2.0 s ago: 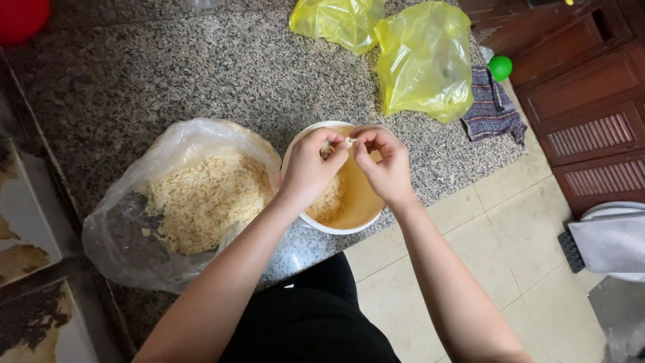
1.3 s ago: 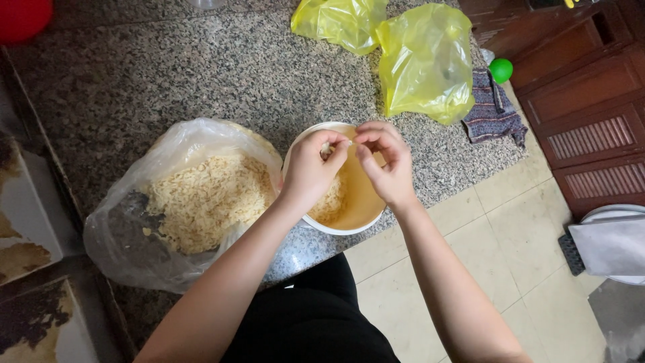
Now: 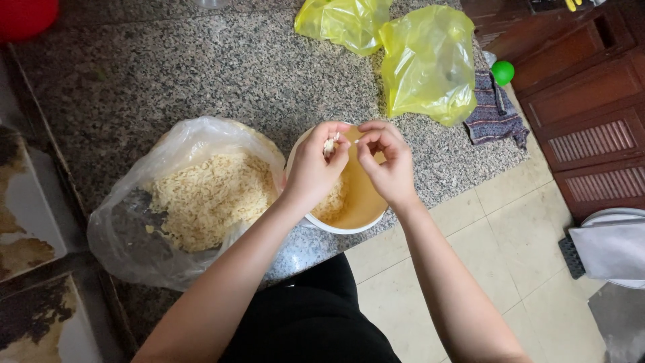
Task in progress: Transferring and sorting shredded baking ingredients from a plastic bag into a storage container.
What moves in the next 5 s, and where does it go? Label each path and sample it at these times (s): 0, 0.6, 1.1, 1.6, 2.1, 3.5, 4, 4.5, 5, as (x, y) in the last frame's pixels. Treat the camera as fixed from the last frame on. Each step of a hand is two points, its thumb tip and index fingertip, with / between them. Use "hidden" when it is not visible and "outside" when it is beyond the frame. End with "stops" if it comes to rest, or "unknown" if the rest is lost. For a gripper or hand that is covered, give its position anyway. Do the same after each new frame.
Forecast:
clump of pale shredded food: (331, 145) (338, 145) (345, 141) (347, 142) (347, 140) (343, 144) (347, 145) stops
left hand: (346, 146)/(347, 130) (340, 163)/(347, 117) (348, 147)/(349, 125) (342, 144)/(344, 131) (344, 141)/(346, 136) (343, 147)/(346, 131) (350, 146)/(348, 143) (337, 139)/(335, 136) (349, 143)/(348, 139)
right hand: (360, 143)/(359, 140) (343, 150)/(346, 145) (353, 146)/(353, 143) (365, 142)/(364, 141) (365, 141)/(365, 141) (361, 144)/(360, 142) (358, 145)/(358, 143) (372, 143)/(367, 146) (357, 145)/(356, 144)

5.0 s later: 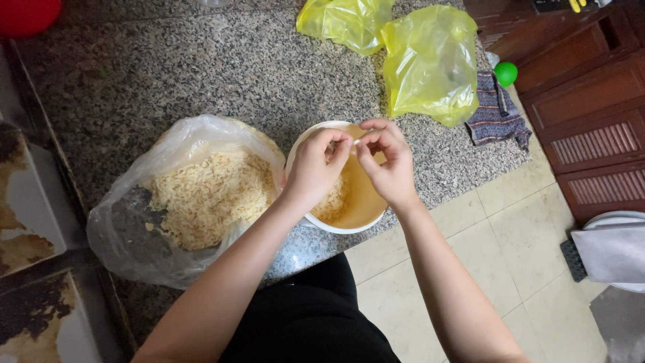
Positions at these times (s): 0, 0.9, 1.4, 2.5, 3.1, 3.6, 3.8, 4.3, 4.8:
clump of pale shredded food: (353, 142) (346, 145) (345, 146) (342, 147) (343, 149) (344, 150) (343, 151) (340, 150) (332, 139)
left hand: (351, 142)/(350, 139) (337, 146)/(340, 119) (336, 152)/(342, 117) (339, 151)/(341, 116) (338, 152)/(338, 115) (339, 154)/(339, 111) (339, 155)/(340, 112) (338, 155)/(337, 111) (333, 144)/(335, 110)
right hand: (360, 144)/(359, 143) (370, 146)/(365, 147) (366, 144)/(361, 145) (352, 149)/(353, 138) (355, 149)/(353, 141) (351, 149)/(352, 146) (346, 151)/(345, 148) (346, 150)/(344, 146) (371, 143)/(359, 152)

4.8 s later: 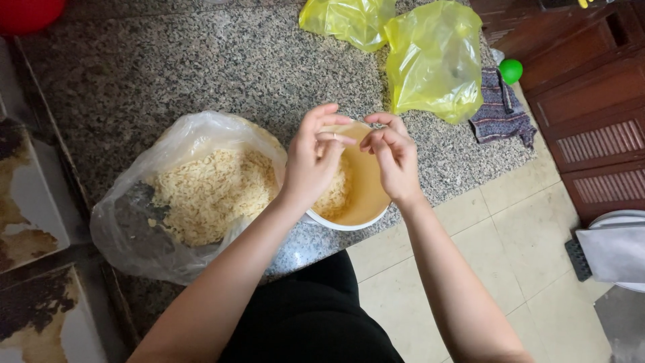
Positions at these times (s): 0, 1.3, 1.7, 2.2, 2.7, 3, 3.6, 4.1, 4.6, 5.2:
clump of pale shredded food: hidden hidden hidden hidden (140, 180) (128, 179) (190, 166) (347, 148) (343, 139) (350, 145)
left hand: (335, 140)/(337, 105) (259, 168)/(266, 159) (103, 166)/(91, 131) (142, 177)/(144, 188) (148, 185)/(135, 198) (134, 181)/(136, 177) (188, 162)/(202, 160) (351, 136)/(353, 139) (339, 126)/(342, 128) (355, 140)/(352, 141)
right hand: (374, 139)/(362, 148) (360, 132)/(356, 144) (359, 138)/(357, 149) (358, 140)/(357, 151) (358, 141)/(355, 149) (358, 143)/(355, 145) (357, 139)/(355, 146) (368, 145)/(353, 145) (363, 141)/(359, 143) (353, 143)/(352, 136)

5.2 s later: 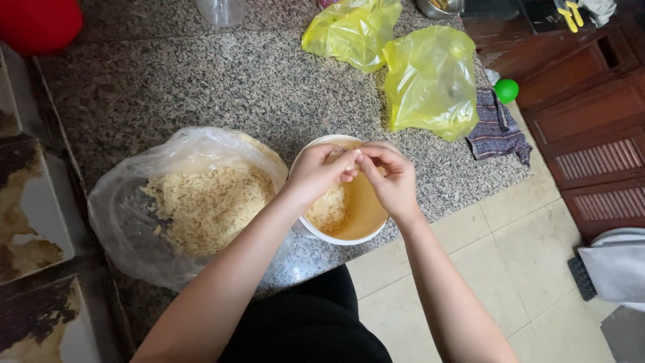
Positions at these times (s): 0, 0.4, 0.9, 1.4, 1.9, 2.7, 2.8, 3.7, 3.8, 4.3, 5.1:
clump of pale shredded food: (353, 158) (350, 158) (350, 162) (349, 164) (333, 164) (344, 157) stops
left hand: (358, 153)/(355, 155) (349, 153)/(352, 155) (349, 156)/(354, 158) (349, 150)/(355, 152) (326, 133)/(341, 139) (358, 158)/(354, 152) (358, 159)/(354, 154) (348, 157)/(345, 154) (350, 158)/(348, 154) (353, 158)/(349, 155) (355, 160)/(351, 157)
right hand: (356, 156)/(355, 149) (370, 149)/(363, 150) (372, 153)/(367, 154) (370, 153)/(371, 148) (359, 156)/(349, 151) (354, 160)/(355, 155) (354, 161)/(356, 156) (381, 149)/(378, 150) (381, 148)/(377, 149) (354, 158)/(355, 155) (355, 159)/(354, 158)

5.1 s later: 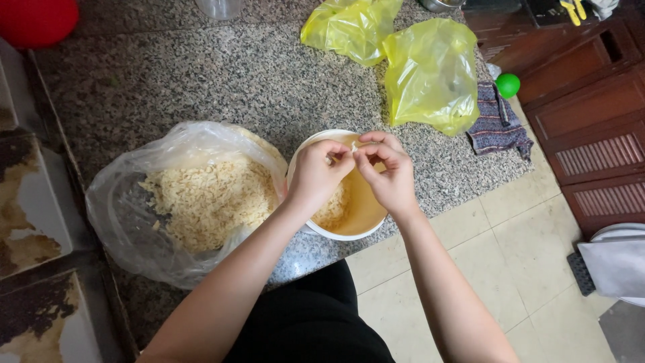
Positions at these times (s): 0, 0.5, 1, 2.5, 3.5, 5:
clump of pale shredded food: (346, 151) (341, 151) (336, 157) (342, 157) (342, 157) (339, 171)
left hand: (356, 155)/(352, 152) (349, 153)/(347, 149) (334, 130)/(352, 141) (352, 155)/(353, 146) (353, 158)/(349, 155) (342, 132)/(343, 117)
right hand: (356, 154)/(356, 153) (383, 145)/(377, 149) (369, 149)/(366, 164) (362, 147)/(358, 150) (366, 150)/(364, 150) (343, 166)/(341, 159)

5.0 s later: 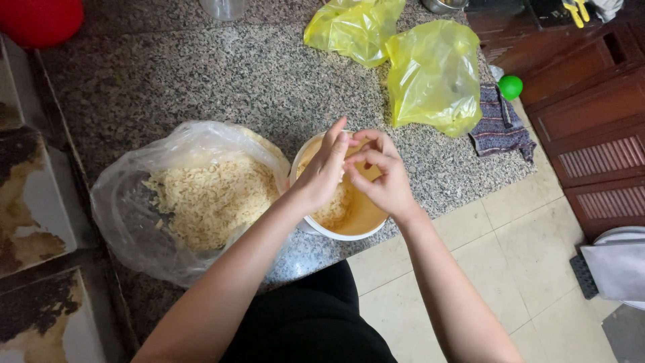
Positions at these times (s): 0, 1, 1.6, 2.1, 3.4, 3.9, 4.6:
clump of pale shredded food: (341, 171) (348, 147) (349, 157) (352, 152) (355, 146) (355, 149) (343, 156)
left hand: (344, 133)/(345, 118) (352, 149)/(356, 133) (350, 148)/(351, 143) (352, 148)/(351, 146) (354, 149)/(351, 148) (355, 151)/(352, 149) (360, 166)/(355, 157)
right hand: (345, 166)/(343, 160) (363, 147)/(362, 146) (373, 145)/(369, 144) (370, 147)/(369, 147) (368, 151)/(368, 151) (361, 152)/(361, 142) (371, 147)/(368, 149)

